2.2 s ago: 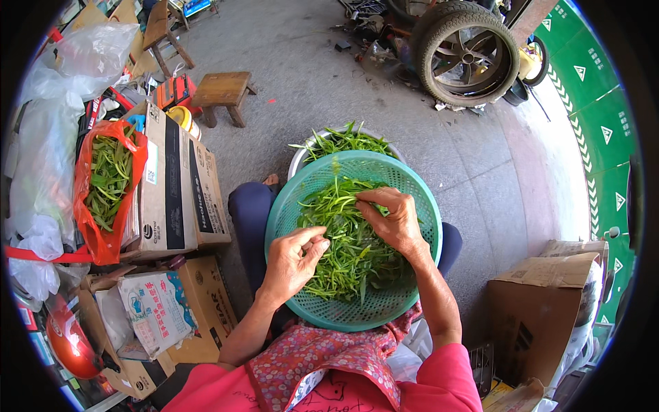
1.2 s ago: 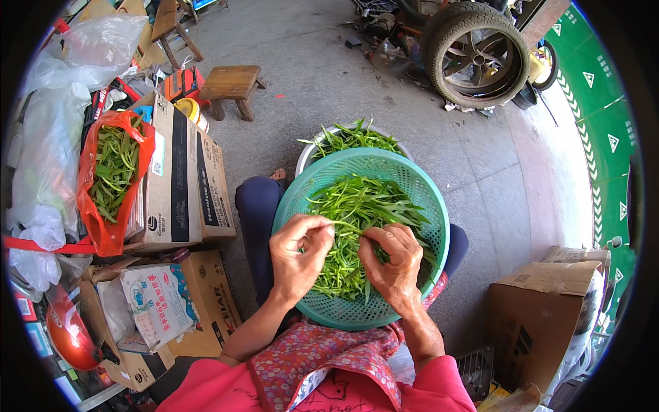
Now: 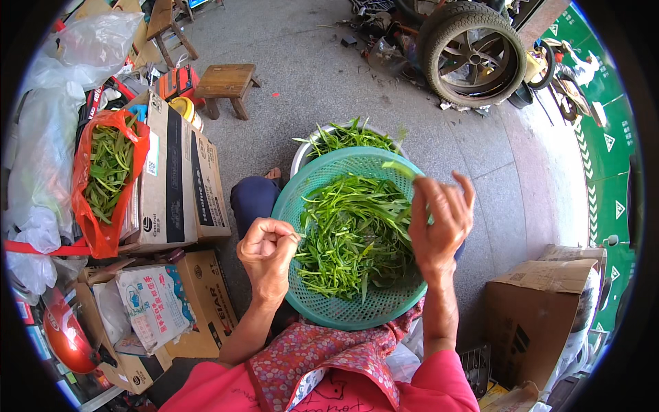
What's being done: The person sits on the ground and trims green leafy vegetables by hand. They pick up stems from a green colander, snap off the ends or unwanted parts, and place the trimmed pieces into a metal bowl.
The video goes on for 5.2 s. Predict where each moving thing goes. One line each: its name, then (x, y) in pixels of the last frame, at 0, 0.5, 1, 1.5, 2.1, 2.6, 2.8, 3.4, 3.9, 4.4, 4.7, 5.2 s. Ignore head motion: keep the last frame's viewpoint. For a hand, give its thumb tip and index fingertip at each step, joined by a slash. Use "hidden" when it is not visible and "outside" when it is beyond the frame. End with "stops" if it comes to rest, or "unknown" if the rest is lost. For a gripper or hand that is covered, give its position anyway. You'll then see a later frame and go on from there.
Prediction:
small leafy green sprig: hidden hidden (363, 197) (384, 213) (374, 229) (361, 221) (354, 237) (406, 218) hidden hidden hidden hidden
leafy water spinach stem: hidden hidden hidden hidden hidden hidden hidden hidden hidden (368, 189) (380, 202) (358, 231)
left hand: (296, 238)/(291, 237) (327, 268)/(327, 267) (330, 231)/(326, 223) (339, 232)/(339, 226) (338, 261)/(341, 255) (333, 242)/(333, 236) (350, 242)/(348, 236) (354, 231)/(356, 237) (339, 261)/(335, 261) (340, 250)/(333, 243) (347, 233)/(342, 213) (306, 233)/(309, 222)
right hand: (416, 187)/(418, 177) (398, 144)/(402, 139) (371, 204)/(368, 196) (383, 218)/(382, 201) (372, 215)/(368, 214) (361, 226)/(364, 221) (362, 247)/(365, 245) (401, 209)/(397, 204) (398, 138)/(400, 129) (370, 190)/(371, 188) (374, 223)/(371, 206) (390, 236)/(397, 222)

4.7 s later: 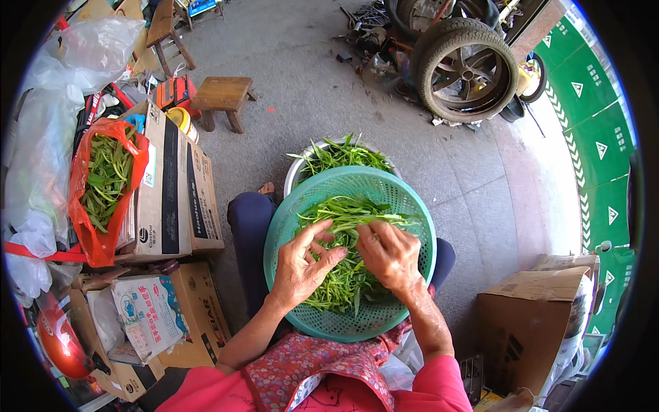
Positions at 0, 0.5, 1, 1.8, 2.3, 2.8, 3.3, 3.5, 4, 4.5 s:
leafy water spinach stem: (371, 219) (349, 248) (344, 251) (340, 233) (317, 215) (387, 275) (426, 138) hidden hidden hidden
small leafy green sprig: hidden hidden hidden hidden hidden hidden hidden hidden (352, 209) (373, 214)
left hand: (339, 249)/(334, 230) (300, 250)/(302, 239) (304, 257)/(308, 244) (313, 249)/(321, 251) (312, 246)/(314, 242) (330, 280)/(334, 272) (331, 303)/(331, 292) (335, 258)/(331, 258) (342, 220)/(342, 216) (363, 220)/(365, 215)
right hand: (365, 239)/(362, 223) (380, 252)/(387, 239) (368, 265)/(367, 252) (347, 273)/(343, 255) (320, 296)/(319, 289) (337, 285)/(337, 269) (393, 126)/(393, 118) (371, 148)/(374, 135) (407, 207)/(409, 202) (384, 224)/(384, 209)

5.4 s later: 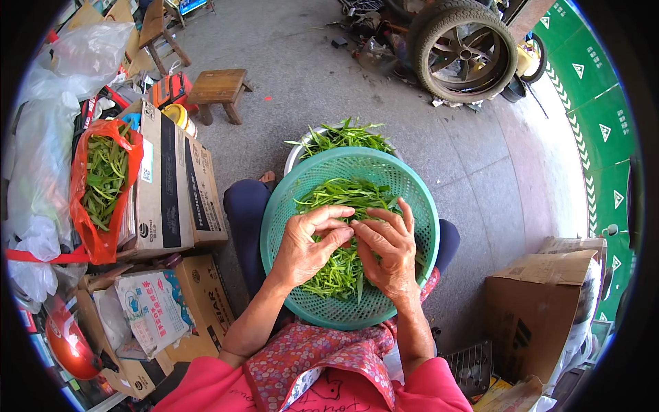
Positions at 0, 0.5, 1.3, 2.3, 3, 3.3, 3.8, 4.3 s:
small leafy green sprig: (350, 222) (340, 239) (376, 218) hidden hidden hidden hidden hidden
thick water spinach stem: hidden hidden hidden (357, 217) (340, 255) (340, 260) (337, 244) (336, 245)
left hand: (347, 229)/(348, 210) (339, 247)/(336, 242) (331, 267)/(326, 266) (325, 228)/(322, 221) (323, 233)/(327, 234) (307, 221)/(310, 224) (331, 245)/(332, 233) (329, 241)/(331, 236)
right hand: (362, 238)/(355, 218) (343, 255)/(344, 239) (372, 210)/(372, 209) (393, 229)/(393, 218) (354, 233)/(355, 230) (396, 223)/(391, 223) (339, 244)/(345, 241) (341, 245)/(346, 241)

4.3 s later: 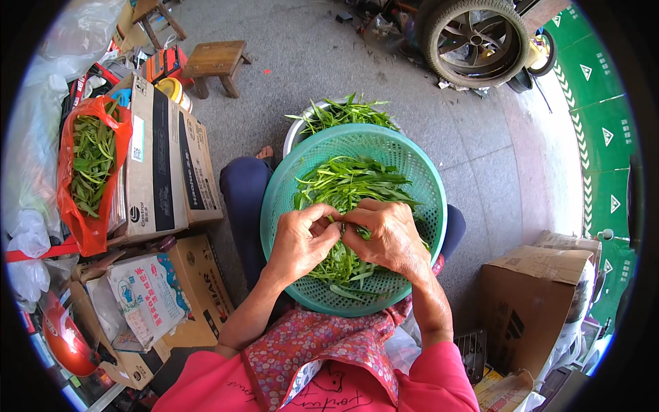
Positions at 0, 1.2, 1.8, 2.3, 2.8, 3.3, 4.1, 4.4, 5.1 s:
thick water spinach stem: (342, 229) (357, 227) (348, 242) (341, 241) (334, 232) hidden hidden hidden hidden
long water spinach stem: hidden hidden hidden hidden hidden hidden (360, 194) (362, 193) (364, 225)
bunch of water spinach leaves: hidden (393, 279) (408, 252) (370, 248) (378, 265) (426, 113) hidden hidden hidden
left hand: (335, 225)/(337, 219) (310, 201)/(307, 195) (321, 232)/(319, 228) (332, 234)/(326, 230) (321, 239)/(310, 233) (332, 262)/(334, 256) (322, 194)/(326, 186) (300, 203)/(302, 185) (310, 226)/(319, 214)
right hand: (347, 230)/(352, 226) (374, 241)/(370, 237) (421, 211)/(414, 215) (348, 243)/(347, 236) (390, 213)/(385, 215) (423, 86)/(424, 84) (377, 228)/(376, 216) (401, 230)/(404, 218) (413, 242)/(414, 234)

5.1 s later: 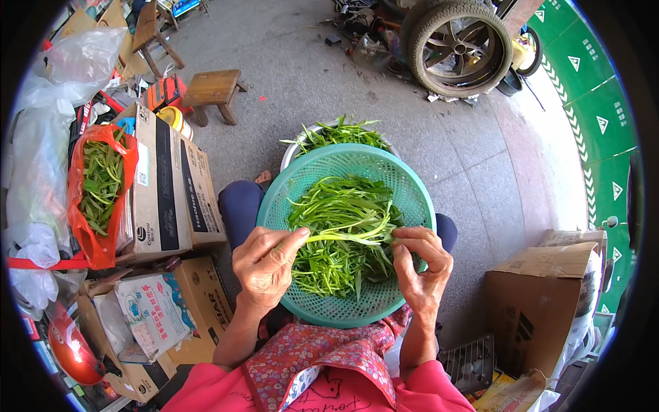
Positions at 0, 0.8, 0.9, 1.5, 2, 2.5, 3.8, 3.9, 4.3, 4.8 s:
long water spinach stem: (348, 236) (352, 236) (349, 238) (345, 245) (347, 246) (355, 251) hidden hidden hidden hidden
branching water spinach stem: hidden hidden hidden hidden hidden hidden (349, 211) (351, 209) (351, 206) (350, 225)
bunch of water spinach leaves: hidden (415, 294) (422, 280) (432, 279) (392, 278) (407, 281) (424, 227) (439, 222) (441, 243) (416, 254)
left hand: (298, 239)/(304, 227) (322, 255)/(325, 242) (323, 253)/(319, 244) (310, 255)/(304, 256) (323, 259)/(308, 264) (320, 267)/(307, 281) (317, 249)/(318, 239) (316, 235)/(316, 224) (319, 209)/(321, 206) (314, 214)/(316, 221)
right hand: (398, 250)/(398, 242) (380, 241)/(380, 220) (379, 239)/(388, 210) (373, 247)/(372, 238) (384, 250)/(386, 244) (417, 236)/(413, 239) (367, 216)/(366, 212) (376, 210)/(376, 205) (377, 225)/(378, 212) (382, 232)/(386, 217)

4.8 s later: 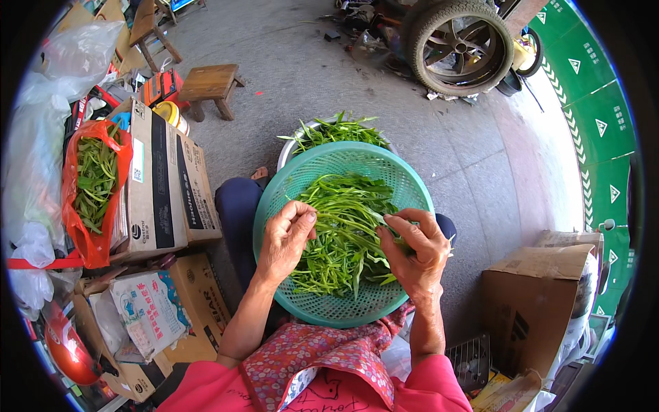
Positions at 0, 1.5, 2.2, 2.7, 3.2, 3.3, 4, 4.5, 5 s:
branching water spinach stem: (350, 225) (349, 251) (336, 244) (333, 237) (342, 235) (342, 236) (327, 232) (326, 241) (312, 238)
bunch of water spinach leaves: (417, 255) (398, 271) (387, 286) (387, 287) (388, 279) (391, 284) (385, 270) (394, 245) (437, 131)
left hand: (313, 213)/(315, 219) (314, 225)/(318, 227) (304, 217)/(309, 222) (297, 216)/(304, 223) (317, 233)/(318, 232) (315, 230)/(316, 232) (318, 232)/(315, 241) (325, 228)/(330, 234) (324, 274)/(325, 274)
right hand: (383, 232)/(387, 217) (385, 211)/(389, 222) (352, 265)/(352, 262) (364, 260)/(366, 262) (367, 240)/(370, 232) (364, 243)/(367, 234) (390, 225)/(388, 219) (333, 245)/(337, 233) (393, 100)/(402, 99)

